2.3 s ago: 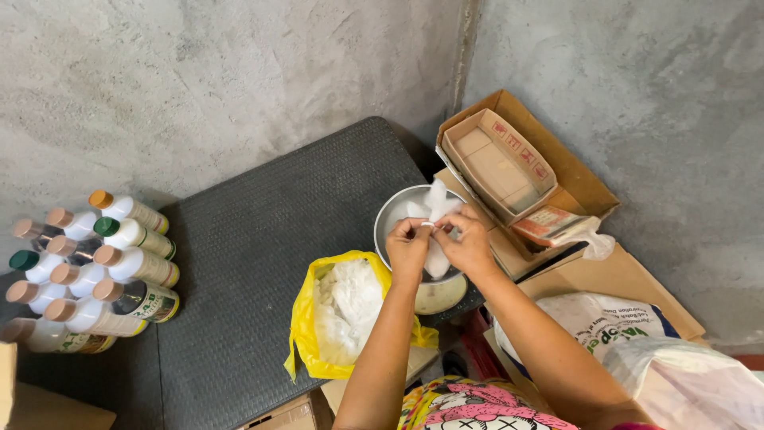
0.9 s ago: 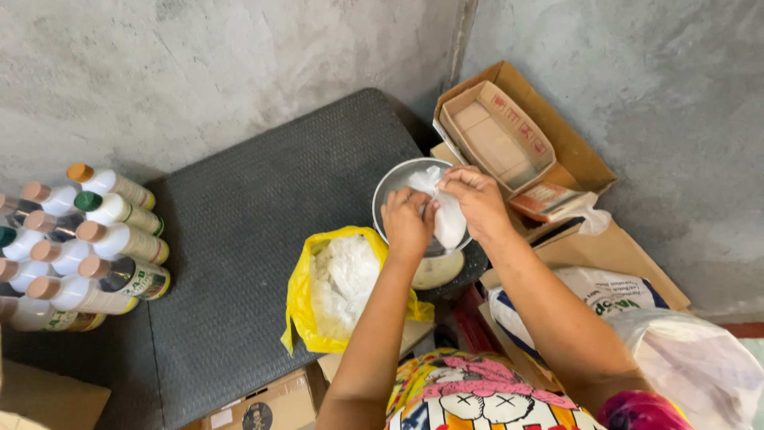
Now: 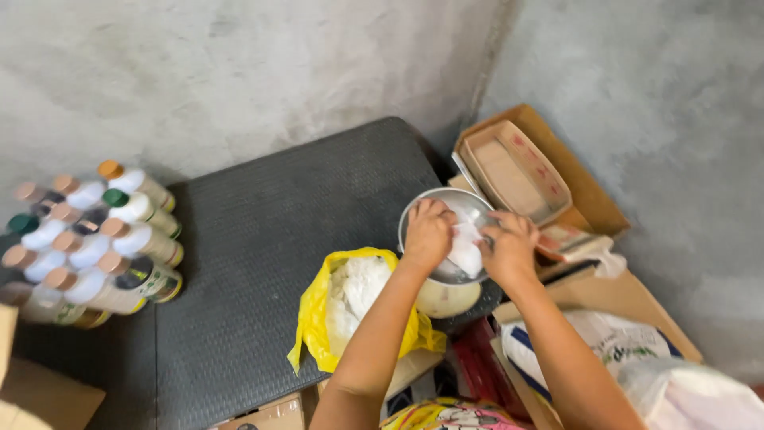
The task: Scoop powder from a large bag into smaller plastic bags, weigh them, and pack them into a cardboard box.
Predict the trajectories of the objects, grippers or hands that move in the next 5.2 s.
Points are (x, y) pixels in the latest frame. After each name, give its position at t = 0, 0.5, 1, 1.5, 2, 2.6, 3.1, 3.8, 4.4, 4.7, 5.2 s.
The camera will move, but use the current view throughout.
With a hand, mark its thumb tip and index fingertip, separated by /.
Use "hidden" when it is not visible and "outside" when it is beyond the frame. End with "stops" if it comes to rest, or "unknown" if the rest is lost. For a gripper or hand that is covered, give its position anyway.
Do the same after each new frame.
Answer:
small tied bag of white powder: (466, 248) (396, 287) outside outside outside outside outside outside hidden hidden hidden
left hand: (453, 232)/(454, 223) (387, 304)/(379, 303) outside outside outside outside outside outside (103, 406)/(91, 377) (243, 405)/(240, 374) (404, 390)/(409, 364)
right hand: (479, 245)/(482, 235) (413, 263)/(412, 253) (282, 400)/(274, 392) outside outside outside (4, 358)/(8, 354) outside (157, 390)/(167, 363) (287, 396)/(302, 372) (421, 391)/(439, 372)

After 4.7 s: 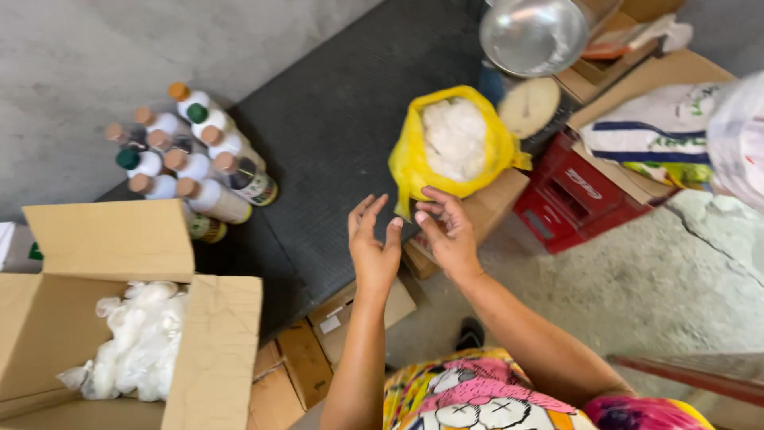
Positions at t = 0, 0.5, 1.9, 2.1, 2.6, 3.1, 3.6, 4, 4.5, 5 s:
small open clear plastic bag: hidden hidden (466, 127) (466, 122) (477, 124) (496, 132) (479, 151) (487, 138) (547, 58) (525, 40)
left hand: (395, 220)/(384, 196) (511, 189)/(510, 166) (447, 110)/(445, 112) (436, 121)/(436, 122) (455, 116)/(454, 116) (487, 132)/(472, 120) (448, 143)/(454, 140) (456, 151)/(456, 146) (508, 101)/(523, 82) (490, 63)/(500, 37)
right hand: (419, 217)/(425, 194) (524, 189)/(535, 170) (467, 118)/(462, 111) (475, 118)/(472, 107) (487, 118)/(482, 108) (503, 125)/(494, 115) (489, 149)/(485, 154) (516, 117)/(504, 109) (556, 64)/(568, 10) (548, 62)/(552, 36)

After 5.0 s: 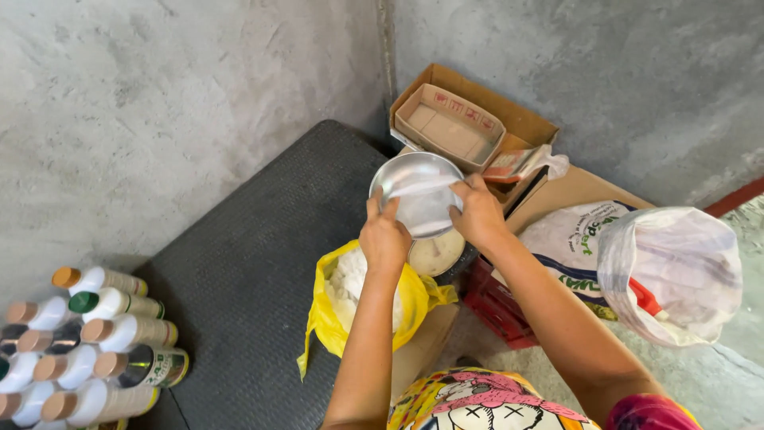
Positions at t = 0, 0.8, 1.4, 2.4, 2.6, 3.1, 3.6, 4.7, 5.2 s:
small open clear plastic bag: (421, 203) (438, 198) (487, 195) (599, 192) (646, 224) (640, 237) (634, 234) stops
red plastic scoop: (645, 297) (645, 297) (645, 297) (717, 268) (697, 295) (667, 269) (636, 260) (619, 262) (677, 290)
large white printed sack of powder: (639, 265) (639, 265) (639, 265) (632, 254) (644, 289) (654, 290) (652, 287) (653, 289) (658, 293)
left hand: (393, 224)/(398, 200) (447, 252)/(447, 231) (492, 225)/(493, 221) (642, 225)/(633, 215) (665, 259)/(661, 253) (667, 265)/(652, 256) (666, 259)/(650, 255) (668, 252)/(651, 250) (666, 254)/(646, 247)
right hand: (451, 214)/(450, 191) (489, 256)/(491, 235) (677, 304)/(677, 283) (734, 278)/(738, 255) (713, 298)/(703, 275) (678, 273)/(685, 261) (657, 257)/(656, 261) (625, 267)/(627, 256) (692, 301)/(696, 272)

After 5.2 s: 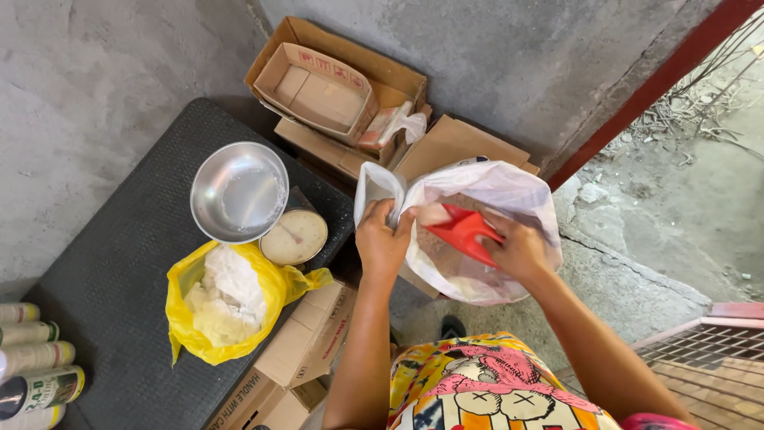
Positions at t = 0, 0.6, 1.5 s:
small open clear plastic bag: (378, 191) (249, 208) (132, 173)
red plastic scoop: (463, 232) (510, 233) (234, 192)
large white printed sack of powder: (480, 229) (459, 223) (459, 223)
left hand: (411, 209)/(396, 205) (216, 203)/(208, 201) (156, 201)/(158, 183)
right hand: (479, 239)/(484, 209) (543, 236)/(532, 197) (263, 192)/(256, 154)

